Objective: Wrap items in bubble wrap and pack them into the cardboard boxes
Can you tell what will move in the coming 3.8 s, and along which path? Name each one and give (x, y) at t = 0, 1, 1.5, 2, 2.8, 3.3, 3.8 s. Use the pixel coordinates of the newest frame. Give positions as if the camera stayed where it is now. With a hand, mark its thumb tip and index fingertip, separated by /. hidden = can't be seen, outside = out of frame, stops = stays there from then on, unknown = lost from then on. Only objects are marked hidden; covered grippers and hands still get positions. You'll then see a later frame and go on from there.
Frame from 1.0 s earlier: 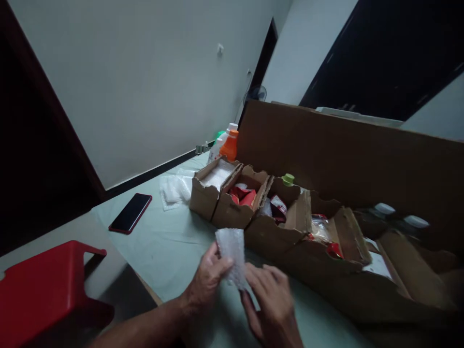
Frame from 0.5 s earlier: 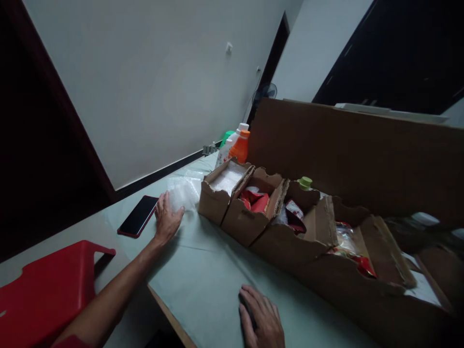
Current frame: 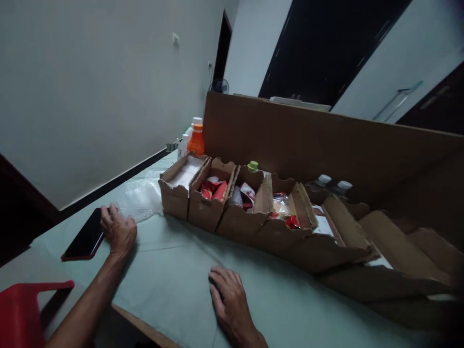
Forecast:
small bubble wrap strip: (130, 206) (125, 215) (125, 215) (125, 215) hidden hidden hidden
long bubble wrap strip: (236, 197) (236, 197) (235, 193) (255, 186) hidden hidden hidden
left hand: (131, 216)/(113, 204) (203, 246)/(210, 245) (202, 245)/(208, 243) (205, 239)/(208, 230) unknown

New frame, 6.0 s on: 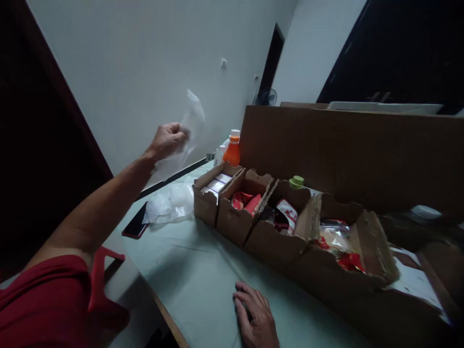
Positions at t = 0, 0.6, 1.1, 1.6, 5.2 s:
bubble wrap sheet: (181, 140) (173, 202) stops
left hand: (185, 135)/(189, 136) (191, 198)/(191, 192) (228, 297)/(236, 284) (279, 322)/(278, 308) (175, 310)/(188, 299)
right hand: (238, 298)/(232, 296) (237, 298)/(231, 295) (231, 308)/(228, 303) outside unknown

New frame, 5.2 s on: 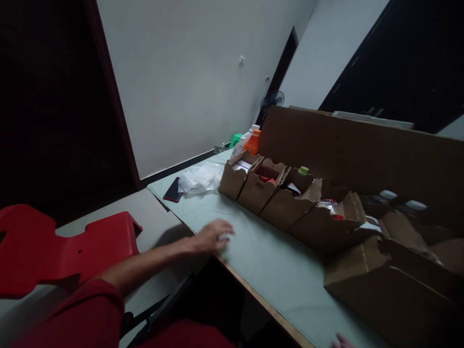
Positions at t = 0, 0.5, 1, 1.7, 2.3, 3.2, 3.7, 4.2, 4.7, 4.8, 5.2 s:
bubble wrap sheet: (207, 177) (209, 175) (226, 189) (284, 267) (291, 268) (293, 273) (291, 279) (286, 277) (318, 311) (325, 318) outside
left hand: (225, 241)/(234, 235) (202, 185)/(207, 180) (222, 203)/(228, 202) (250, 279)/(262, 283) (267, 271)/(274, 248) (271, 268)/(279, 266) (273, 274)/(282, 272) (277, 271)/(265, 251) (311, 315)/(310, 278) (314, 320)/(312, 284) (327, 301)/(345, 289)

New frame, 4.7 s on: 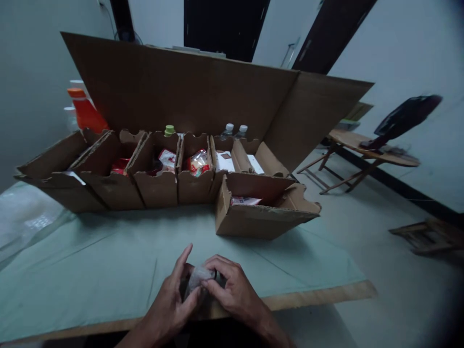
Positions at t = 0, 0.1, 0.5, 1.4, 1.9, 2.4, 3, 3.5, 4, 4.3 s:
bubble wrap sheet: (199, 280) (205, 281) (304, 188) (270, 203) (270, 203) (270, 203) (270, 203) (270, 203) hidden hidden
cardboard box with red snack packets: (262, 208) (262, 208) (262, 208) (262, 208) (264, 210) (221, 203) (220, 236) (272, 210) (312, 190) (299, 177)
left hand: (197, 286)/(192, 246) (201, 287)/(196, 248) (212, 248)/(218, 228) (210, 253)/(218, 238) (237, 227)/(225, 196) (195, 233)/(183, 214) (179, 259)/(177, 235) (220, 268)/(222, 238) (217, 249)/(223, 237) (217, 250)/(224, 238)
right hand: (206, 280)/(204, 281) (212, 277)/(210, 279) (316, 193)/(313, 192) (320, 190)/(311, 186) (280, 227)/(279, 218) (240, 232)/(241, 222) (252, 278)/(260, 227) unknown

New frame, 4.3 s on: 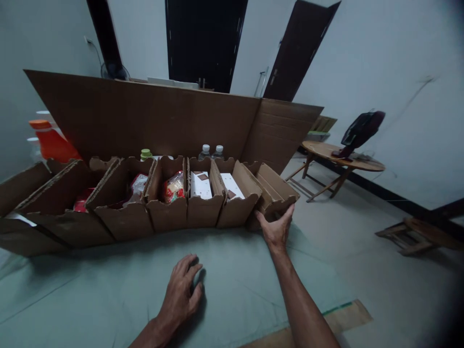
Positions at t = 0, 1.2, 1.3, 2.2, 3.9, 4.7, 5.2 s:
cardboard box with red snack packets: (272, 193) (260, 188) stops
cardboard box with white carton: (236, 193) (280, 273) (285, 281) (204, 238) (223, 229) stops
left hand: (194, 282)/(202, 267) (195, 278)/(198, 255) (214, 273)/(211, 238) (156, 282)/(154, 256) (182, 278)/(170, 240) outside outside

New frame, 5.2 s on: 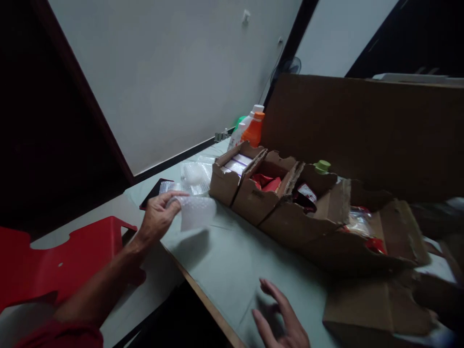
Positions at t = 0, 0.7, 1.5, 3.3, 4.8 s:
long bubble wrap strip: (193, 211) outside outside outside outside
left hand: (180, 200)/(186, 195) (255, 284)/(255, 275) (236, 274)/(242, 257) (294, 269)/(303, 265) (264, 343)/(274, 326)

